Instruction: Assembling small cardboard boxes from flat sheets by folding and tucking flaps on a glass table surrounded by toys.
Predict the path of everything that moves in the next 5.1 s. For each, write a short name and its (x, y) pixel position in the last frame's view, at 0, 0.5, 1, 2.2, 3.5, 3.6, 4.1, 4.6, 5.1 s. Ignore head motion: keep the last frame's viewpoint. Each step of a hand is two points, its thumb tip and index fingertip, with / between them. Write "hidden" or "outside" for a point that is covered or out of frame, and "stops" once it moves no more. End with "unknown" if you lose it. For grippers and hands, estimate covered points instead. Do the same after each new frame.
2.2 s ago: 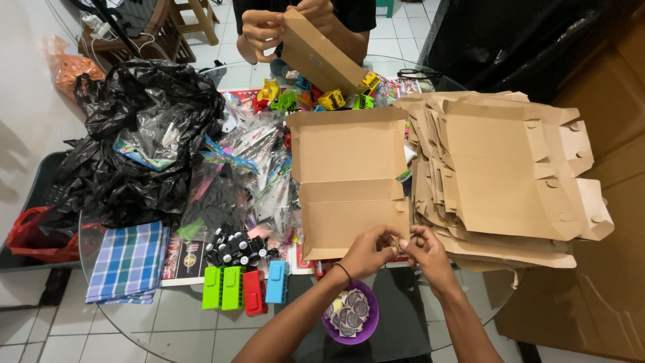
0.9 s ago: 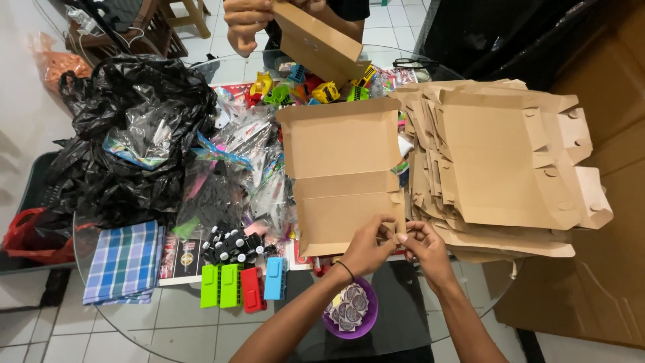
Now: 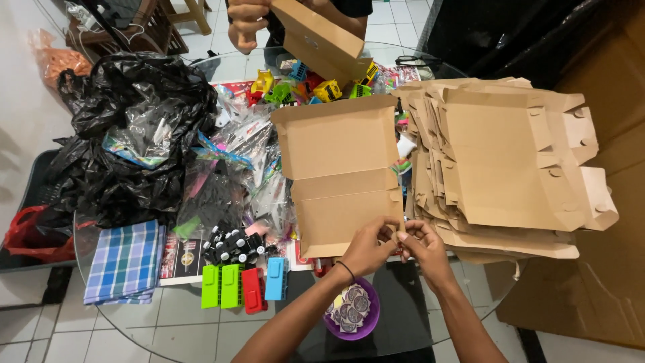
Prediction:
left hand: (395, 244)/(401, 223) (397, 242)/(398, 223) (397, 239)/(398, 221) (398, 244)/(396, 234) (312, 277)/(312, 257) (309, 277)/(313, 257) (308, 256)/(309, 256) (317, 252)/(313, 246) (318, 251)/(316, 253)
right hand: (402, 234)/(404, 226) (403, 236)/(404, 226) (403, 229)/(399, 234) (401, 236)/(399, 238) (409, 237)/(411, 241) (408, 239)/(415, 226) (394, 252)/(396, 233) (402, 244)/(402, 241) (401, 248)/(400, 244)

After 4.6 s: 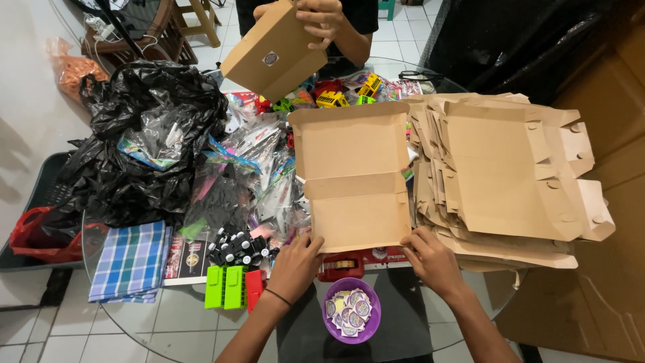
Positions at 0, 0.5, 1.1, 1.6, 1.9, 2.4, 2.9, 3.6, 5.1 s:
left hand: (321, 255)/(317, 249) (321, 254)/(319, 256) (318, 256)/(319, 253) (318, 253)/(321, 254) (316, 255)/(320, 256) (318, 255)/(321, 257) (318, 254)/(320, 251) (320, 252)/(324, 255) (321, 227)/(313, 202)
right hand: (404, 248)/(404, 246) (403, 252)/(402, 249) (404, 251)/(402, 247) (399, 249)/(400, 251) (399, 248)/(398, 250) (401, 254)/(400, 249) (401, 251)/(400, 250) (402, 252)/(397, 249) (392, 244)/(401, 219)

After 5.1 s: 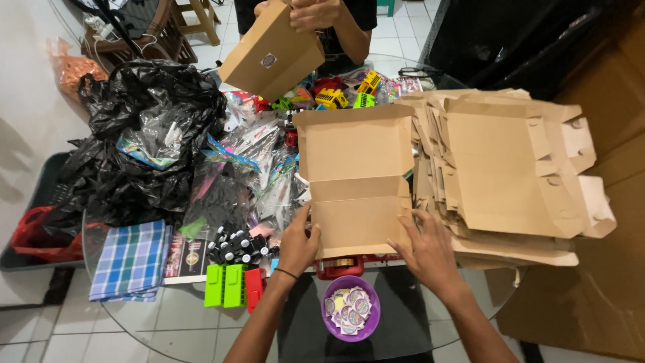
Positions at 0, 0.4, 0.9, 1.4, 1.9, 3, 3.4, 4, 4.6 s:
left hand: (320, 226)/(312, 201) (316, 224)/(312, 197) (315, 218)/(312, 206) (309, 210)/(313, 211) (313, 208)/(317, 207) stops
right hand: (391, 242)/(400, 217) (332, 213)/(329, 193) (303, 190)/(303, 185) (315, 195)/(313, 185) (318, 201)/(320, 199) (324, 206)/(322, 204) stops

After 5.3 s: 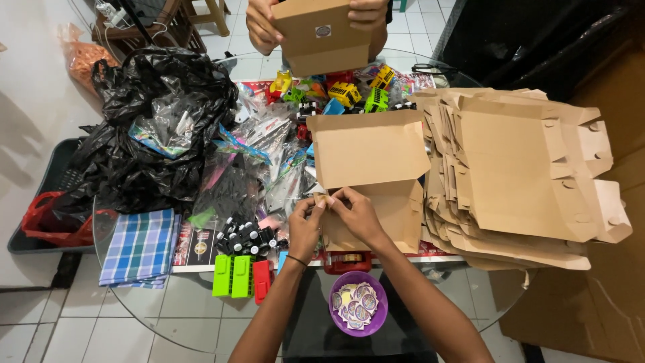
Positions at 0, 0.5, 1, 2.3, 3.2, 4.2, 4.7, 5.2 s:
left hand: (322, 197)/(324, 198) (324, 200)/(326, 201) (324, 202)/(328, 202) (328, 205)/(327, 195) (328, 210)/(327, 195) (327, 210)/(325, 200) stops

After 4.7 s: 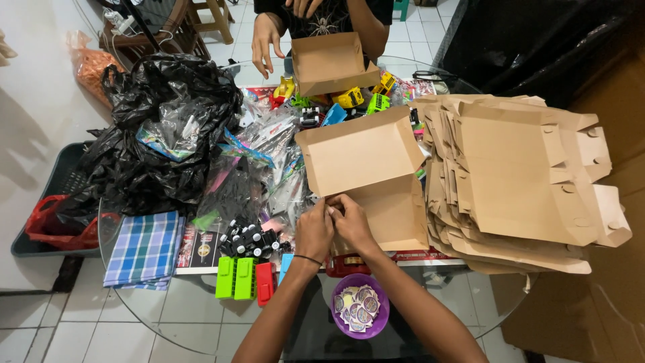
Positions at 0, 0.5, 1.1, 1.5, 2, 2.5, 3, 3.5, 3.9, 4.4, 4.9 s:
left hand: (326, 212)/(326, 201) (325, 213)/(324, 202) (327, 210)/(324, 216) (325, 207)/(321, 214) (326, 208)/(323, 215) (333, 205)/(317, 210) (423, 192)/(425, 173) (407, 190)/(413, 185) (408, 198)/(408, 195) (411, 201)/(411, 198) (414, 203)/(412, 200)
right hand: (328, 208)/(326, 202) (329, 209)/(328, 203) (417, 191)/(428, 186) (419, 191)/(421, 194) (419, 187)/(416, 191) (417, 189)/(419, 186) (416, 193)/(415, 188) (419, 199)/(420, 197) (419, 196)/(417, 198) stops

